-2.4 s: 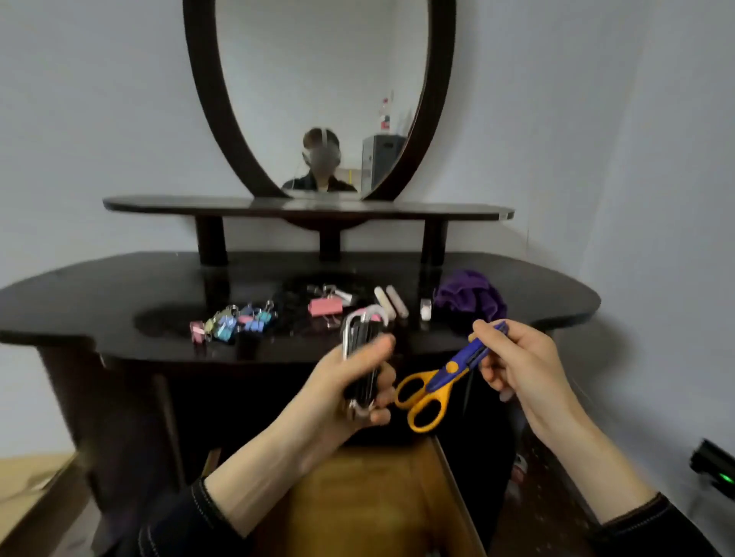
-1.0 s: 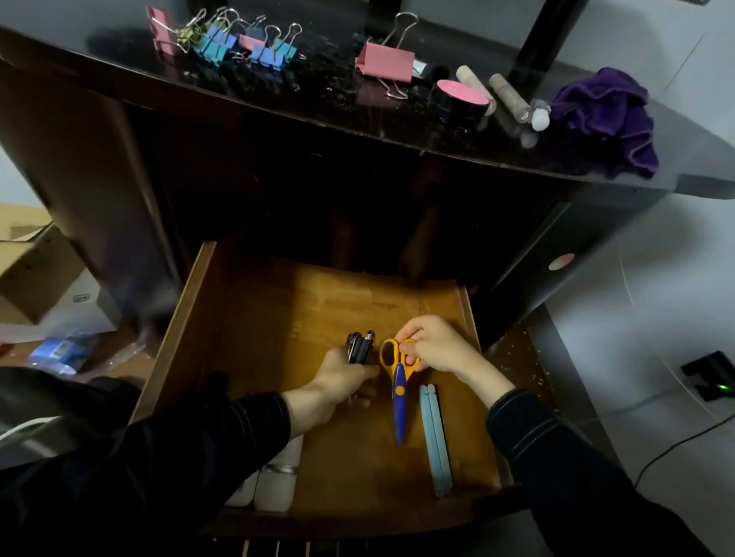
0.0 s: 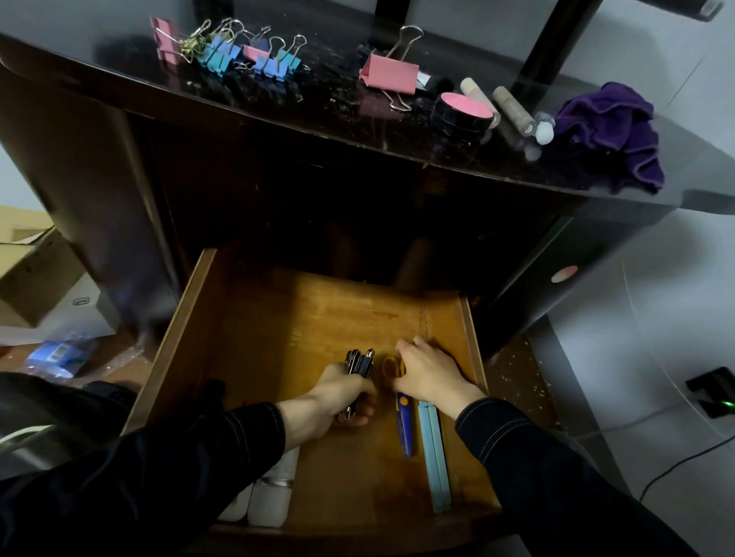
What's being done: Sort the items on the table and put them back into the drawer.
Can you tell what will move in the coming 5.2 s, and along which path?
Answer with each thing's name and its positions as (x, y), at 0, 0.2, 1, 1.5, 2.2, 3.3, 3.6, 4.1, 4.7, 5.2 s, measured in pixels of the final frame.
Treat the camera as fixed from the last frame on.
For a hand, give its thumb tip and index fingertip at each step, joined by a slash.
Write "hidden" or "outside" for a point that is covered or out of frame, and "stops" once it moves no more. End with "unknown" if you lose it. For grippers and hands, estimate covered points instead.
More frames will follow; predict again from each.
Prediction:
black and silver stapler: (357, 377) (357, 378) (357, 379) (392, 437) (384, 471) (404, 473) (410, 480) (414, 482) (409, 471) (409, 471)
slim grey-beige cosmetic tube: (513, 110) (513, 110) (513, 110) (513, 110) (513, 110) (513, 110) (513, 110) (513, 110) (513, 110) (499, 83)
left hand: (375, 391)/(369, 384) (375, 391)/(367, 383) (380, 393)/(367, 382) (373, 430)/(399, 422) (370, 454)/(385, 424) (408, 484)/(403, 427) (414, 492)/(412, 430) (419, 496)/(416, 432) (427, 326)/(416, 318) (474, 84)/(479, 93)
right hand: (391, 379)/(400, 353) (394, 393)/(404, 363) (396, 400)/(405, 365) (440, 360)/(437, 358) (442, 363)/(440, 364) (443, 361)/(440, 363) (443, 362)/(440, 363) (443, 361)/(440, 362) (482, 292)/(471, 283) (511, 52)/(539, 57)

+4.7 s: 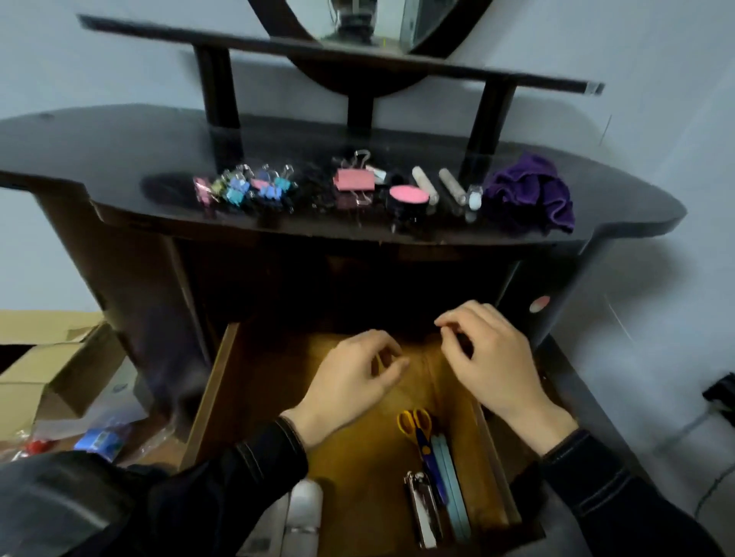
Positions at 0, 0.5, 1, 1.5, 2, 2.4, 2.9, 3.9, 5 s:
slim white cosmetic tube: (425, 185) (425, 185) (433, 129) (409, 107) (321, 131) (336, 138) (364, 380) (396, 423) (403, 514)
slim grey-beige cosmetic tube: (452, 186) (434, 174) (412, 159) (385, 141) (311, 152) (323, 152) (352, 381) (335, 394) (339, 404)
black and silver makeup brush: hidden hidden hidden hidden hidden (401, 68) (384, 377) (344, 432) (348, 440)
small silver tube with black cap: (379, 176) (379, 176) (379, 176) (390, 144) (402, 108) (414, 74) (389, 385) (330, 408) (334, 418)
left hand: (408, 361)/(401, 357) (396, 195)/(399, 200) (379, 178)/(386, 193) (417, 134)/(423, 147) (331, 149)/(342, 141) (347, 147)/(359, 147) (376, 376)/(384, 384) (356, 403)/(350, 403) (357, 411)/(362, 414)
right hand: (447, 328)/(439, 322) (436, 155)/(460, 153) (435, 143)/(434, 140) (376, 89)/(360, 126) (368, 172)/(374, 177) (409, 82)/(410, 81) (378, 386)/(368, 371) (394, 385)/(387, 382) (389, 476)/(397, 467)

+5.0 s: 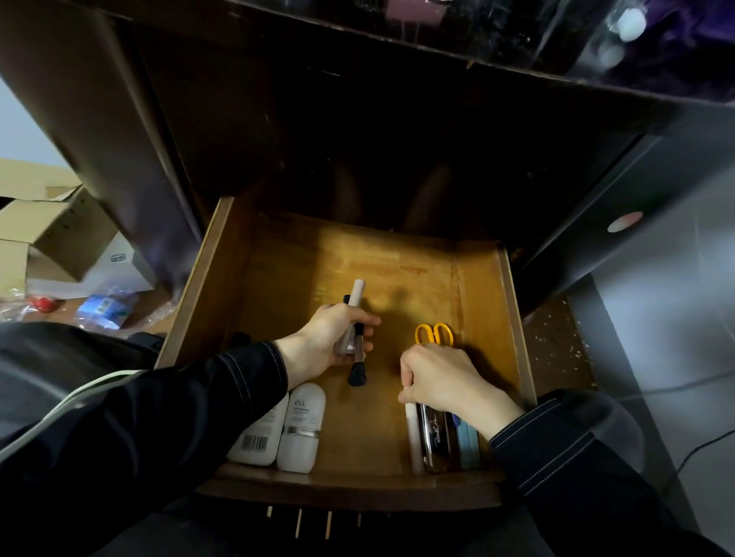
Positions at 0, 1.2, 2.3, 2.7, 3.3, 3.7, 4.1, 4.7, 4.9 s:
slim grey-beige cosmetic tube: (353, 311) (399, 384) (402, 431) stops
black and silver makeup brush: (358, 350) (354, 347) (375, 354) (356, 340) (369, 358) (373, 343) (395, 320) (376, 381) (379, 415)
small silver tube with black cap: (345, 325) (346, 315) (391, 325) (415, 299) (385, 321) (368, 318) (335, 300) stops
left hand: (373, 322)/(377, 324) (358, 326)/(375, 317) (373, 348)/(383, 337) (356, 325)/(363, 309) (401, 327)/(407, 336) (376, 320)/(393, 327) (340, 308)/(350, 302) (343, 310)/(354, 303) (344, 308)/(356, 304)
right hand: (400, 391)/(409, 383) (379, 345)/(392, 343) (407, 302)/(400, 295) (452, 282)/(449, 273) (420, 295)/(411, 297) (395, 314)/(391, 310) (392, 330)/(400, 319) (375, 358)/(378, 332) (380, 377)/(372, 361)

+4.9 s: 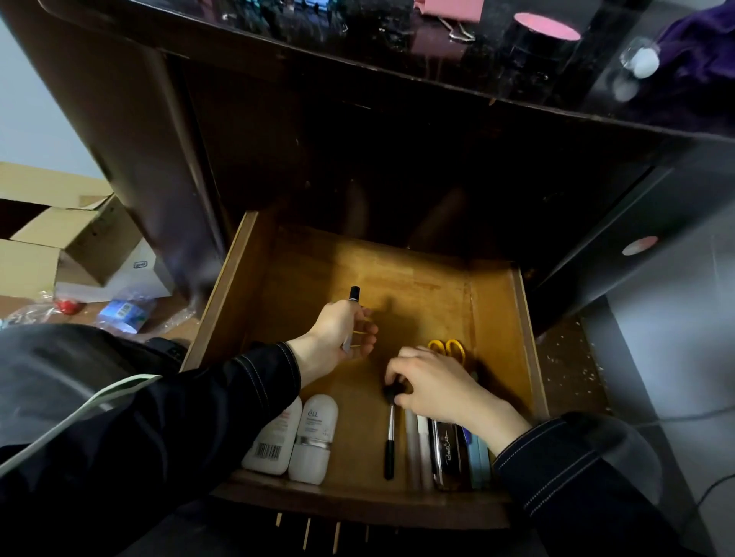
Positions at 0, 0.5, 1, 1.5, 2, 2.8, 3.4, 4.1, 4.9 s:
black and silver makeup brush: (390, 430) (403, 443) (397, 445) stops
small silver tube with black cap: (351, 316) (357, 324) (388, 350) (386, 389) (390, 437) (390, 456) hidden hidden hidden
left hand: (358, 322)/(370, 318) (367, 319)/(378, 322) (385, 346)/(398, 344) (368, 350)/(377, 347) (366, 344)/(376, 345) (371, 332)/(373, 340) (354, 30)/(360, 65) outside outside
right hand: (391, 391)/(384, 375) (388, 405)/(386, 390) (418, 329)/(411, 306) (398, 353)/(391, 342) (387, 394)/(380, 393) (376, 403)/(386, 392) (454, 86)/(448, 91) outside outside

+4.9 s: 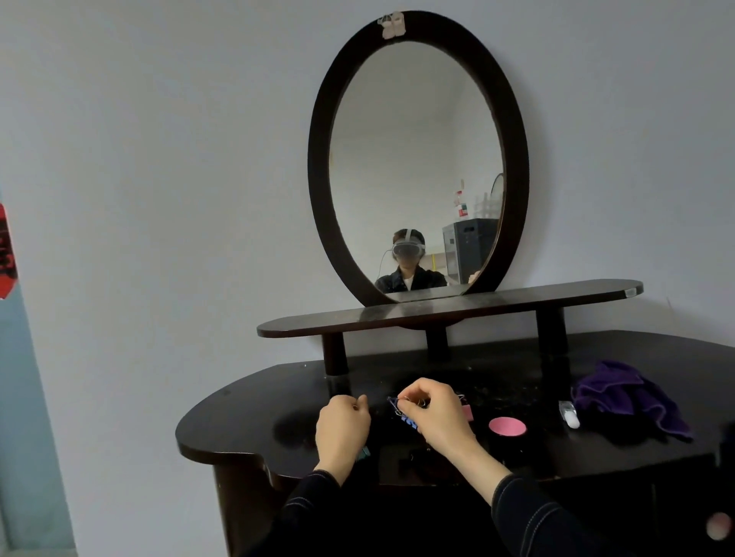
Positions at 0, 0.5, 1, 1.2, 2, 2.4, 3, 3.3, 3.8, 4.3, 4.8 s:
bunch of small colorful binder clips: (373, 416) (346, 412) (337, 406) (334, 416) outside outside outside outside outside outside outside
small teal binder clip: (363, 453) (363, 453) (363, 453) (390, 507) outside outside outside stops
left hand: (361, 394)/(358, 424) (323, 379)/(364, 385) (334, 384)/(346, 385) (338, 395)/(342, 387) outside outside outside outside outside outside outside
right hand: (399, 400)/(399, 400) (342, 386)/(341, 387) (377, 384)/(368, 384) (357, 442)/(366, 440) outside outside outside outside outside outside outside

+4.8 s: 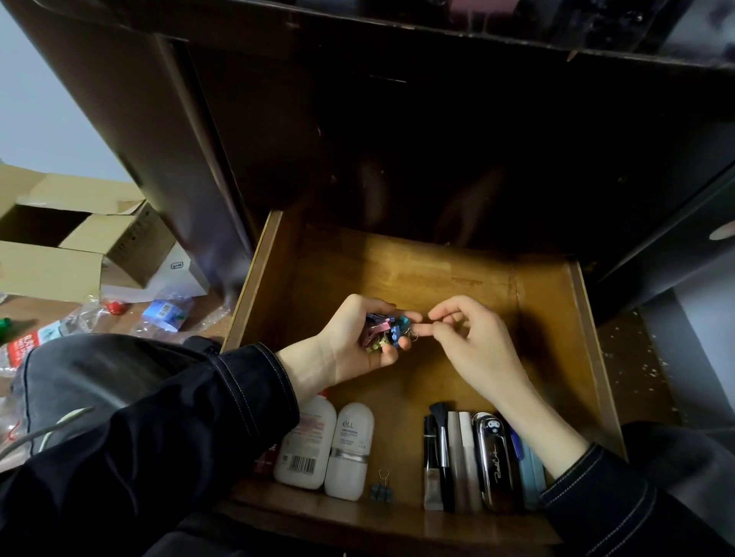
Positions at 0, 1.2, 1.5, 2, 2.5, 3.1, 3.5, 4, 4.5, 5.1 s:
bunch of small colorful binder clips: (387, 331) (382, 341) (379, 336) (379, 335) (380, 334) (383, 352) (385, 350) (388, 351) (376, 340) (377, 340)
small teal binder clip: (403, 326) (413, 418) (405, 479) (400, 497) stops
small pink binder clip: hidden hidden hidden hidden hidden (383, 349) (412, 335) (416, 340) (387, 462) (382, 481)
left hand: (398, 316)/(424, 324) (383, 319)/(405, 326) (387, 322)/(406, 326) (387, 321)/(407, 325) (384, 319)/(405, 323) (398, 333)/(400, 336) (401, 332)/(411, 340) (409, 339)/(419, 343) (383, 323)/(402, 328) (384, 324)/(402, 328)
right hand: (422, 321)/(428, 319) (425, 412)/(428, 416) (409, 470)/(413, 474) (402, 477)/(414, 481) (382, 479)/(391, 483) (391, 353)/(389, 340) (423, 327)/(416, 325) (421, 327)/(419, 328) (383, 449)/(388, 454) (384, 463)/(387, 477)

